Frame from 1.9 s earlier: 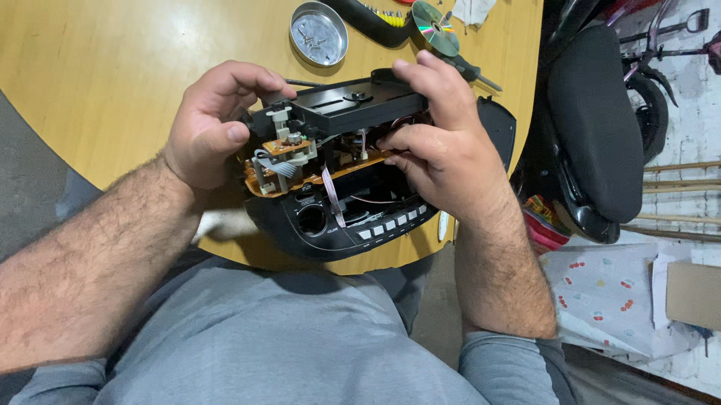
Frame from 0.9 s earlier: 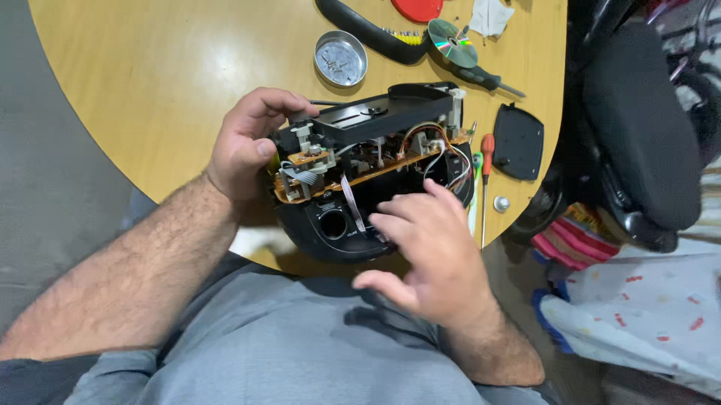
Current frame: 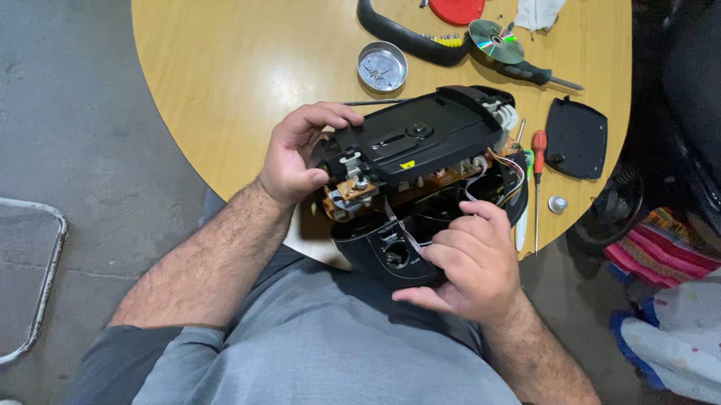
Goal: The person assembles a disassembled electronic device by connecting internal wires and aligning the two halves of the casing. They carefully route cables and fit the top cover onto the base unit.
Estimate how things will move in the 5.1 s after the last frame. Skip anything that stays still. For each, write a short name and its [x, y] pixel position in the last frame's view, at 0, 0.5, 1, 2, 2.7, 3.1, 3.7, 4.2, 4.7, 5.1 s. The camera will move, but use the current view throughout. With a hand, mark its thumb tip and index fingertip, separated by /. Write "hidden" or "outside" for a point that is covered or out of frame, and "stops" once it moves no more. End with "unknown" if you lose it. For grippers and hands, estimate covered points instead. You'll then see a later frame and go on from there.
black boombox half with CD tray and antenna: [415, 144] [422, 139] [435, 141] [424, 165] [424, 168] [422, 180] stops
black boombox half with silver buttons: [411, 242] [402, 237] [428, 236] [451, 252] [441, 259] [432, 272] [435, 279] [429, 280] [424, 281] [423, 282]
left hand: [329, 175]/[342, 125] [327, 156]/[340, 116] [343, 140]/[362, 99] [327, 176]/[330, 122] [327, 172]/[292, 164] [318, 196]/[303, 208] [320, 223]/[338, 233] [327, 221]/[338, 237] [313, 217]/[330, 234] [305, 216]/[315, 223]
right hand: [390, 298]/[427, 255] [384, 279]/[413, 247] [390, 284]/[410, 251] [448, 299]/[459, 294] [460, 309]/[507, 239] [450, 325]/[501, 262] [462, 321]/[494, 252] [458, 321]/[488, 253] [459, 322]/[489, 247] [455, 320]/[487, 246]

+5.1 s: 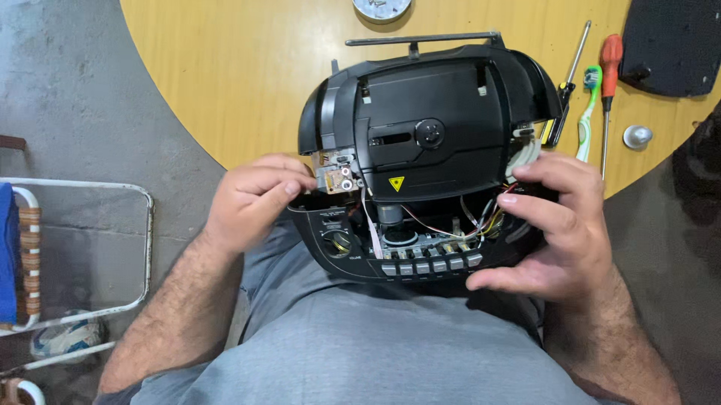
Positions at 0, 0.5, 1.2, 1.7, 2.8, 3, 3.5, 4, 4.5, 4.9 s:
black boombox half with CD tray and antenna: [428, 126] [428, 126] [414, 131] [408, 138] [394, 122] [394, 122] [412, 116] [412, 103] [417, 107] [415, 108]
black boombox half with silver buttons: [422, 247] [420, 247] [414, 242] [416, 244] [419, 234] [411, 237] [382, 224] stops
left hand: [298, 182]/[313, 188] [286, 170]/[293, 167] [283, 190]/[289, 185] [282, 170]/[278, 169] [307, 163]/[296, 158] [302, 174]/[302, 170] [314, 189]/[308, 184] [315, 169]/[307, 174] [321, 168]/[307, 170] [321, 174]/[318, 171]
right hand: [468, 288]/[505, 201] [475, 290]/[505, 202] [475, 282]/[515, 194] [490, 275]/[533, 178] [511, 182]/[532, 205] [480, 186]/[492, 185] [424, 178]/[436, 179] [432, 158]/[411, 178] [426, 169]/[409, 184] [425, 164]/[407, 185]

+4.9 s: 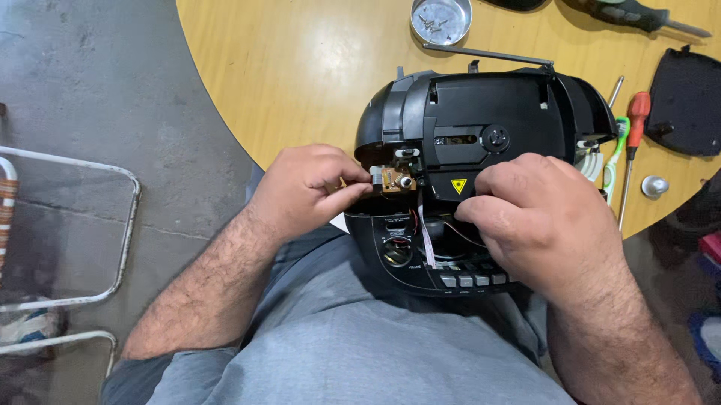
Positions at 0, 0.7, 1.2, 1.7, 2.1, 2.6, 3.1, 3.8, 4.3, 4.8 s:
black boombox half with CD tray and antenna: [484, 137] [480, 138] [470, 130] [465, 129] [456, 123] [453, 122] [459, 119] [473, 122] [467, 119] [434, 115]
left hand: [371, 187]/[367, 183] [375, 184]/[365, 188] [371, 166]/[362, 173] [374, 173]/[366, 175] [369, 167]/[358, 175] [359, 173]/[375, 132] [364, 169]/[368, 105] [366, 173]/[381, 100] [372, 165]/[366, 105] [340, 163]/[333, 116]
right hand: [486, 192]/[467, 210] [486, 199]/[467, 213] [486, 188]/[466, 206] [491, 185]/[471, 204] [483, 176]/[471, 199] [487, 176]/[471, 197] [489, 177]/[473, 197] [471, 187]/[465, 198] [607, 258]/[614, 256] [667, 205]/[691, 179]

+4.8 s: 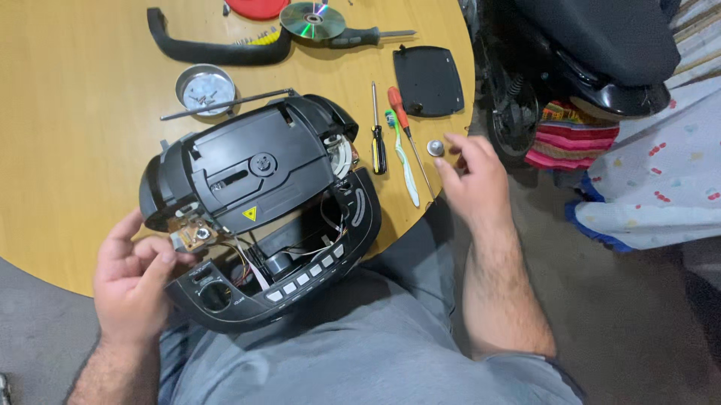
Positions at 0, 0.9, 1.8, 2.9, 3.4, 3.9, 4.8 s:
black boombox half with CD tray and antenna: [250, 169] [248, 167] [251, 166] [223, 160] [222, 162] [225, 161] [245, 166]
round silver knob: [435, 149] [474, 164] [336, 239] [215, 225] [231, 224] stops
left hand: [168, 253]/[142, 214] [165, 254]/[145, 232] [193, 253]/[164, 226] [194, 256]/[183, 238] [196, 255]/[179, 233] [198, 254]/[184, 235] [178, 261]/[190, 237]
right hand: [440, 161]/[445, 136] [484, 170]/[469, 148] [326, 263]/[318, 230] [194, 239]/[180, 239] [204, 248]/[182, 229] [188, 249]/[194, 216] [366, 200]/[377, 160]

